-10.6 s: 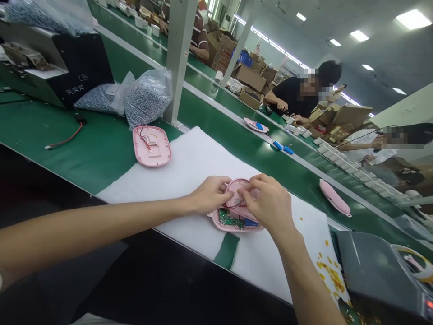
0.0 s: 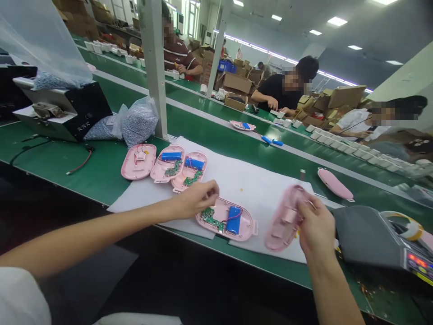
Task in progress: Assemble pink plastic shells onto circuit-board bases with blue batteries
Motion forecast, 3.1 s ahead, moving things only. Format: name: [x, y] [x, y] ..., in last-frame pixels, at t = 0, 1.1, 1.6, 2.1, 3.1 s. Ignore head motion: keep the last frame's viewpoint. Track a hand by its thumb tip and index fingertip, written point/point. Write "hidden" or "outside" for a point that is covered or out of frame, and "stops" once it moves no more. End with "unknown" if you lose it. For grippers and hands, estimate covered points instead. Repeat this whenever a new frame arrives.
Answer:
pink plastic shell cover: [286, 218] [221, 189] [221, 189] [220, 188] [225, 193]
left hand: [217, 197]/[216, 200] [221, 190]/[216, 183] unknown
right hand: [299, 198]/[299, 194] [221, 186]/[222, 185] outside/[402, 286] [415, 285]/[418, 294] [219, 180]/[223, 185]

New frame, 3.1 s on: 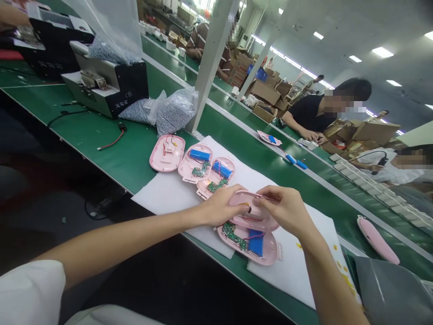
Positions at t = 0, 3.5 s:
pink plastic shell cover: [254, 210] [309, 187]
right hand: [255, 196]/[256, 201] [336, 232]/[353, 226]

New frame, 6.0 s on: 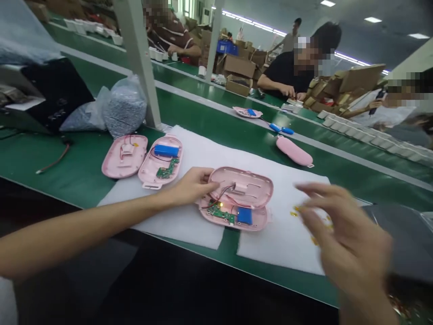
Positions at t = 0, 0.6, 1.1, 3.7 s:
pink plastic shell cover: [241, 188] [224, 186] [219, 223] [268, 137]
pink base with circuit board and blue battery: [161, 162] [161, 162] [161, 162] [214, 213]
left hand: [225, 187]/[225, 188] [212, 188]/[217, 190] [199, 213]/[227, 204] [201, 185]/[198, 187]
right hand: [276, 201]/[272, 204] [222, 178]/[234, 174] [227, 226]/[221, 200] [299, 223]/[328, 199]

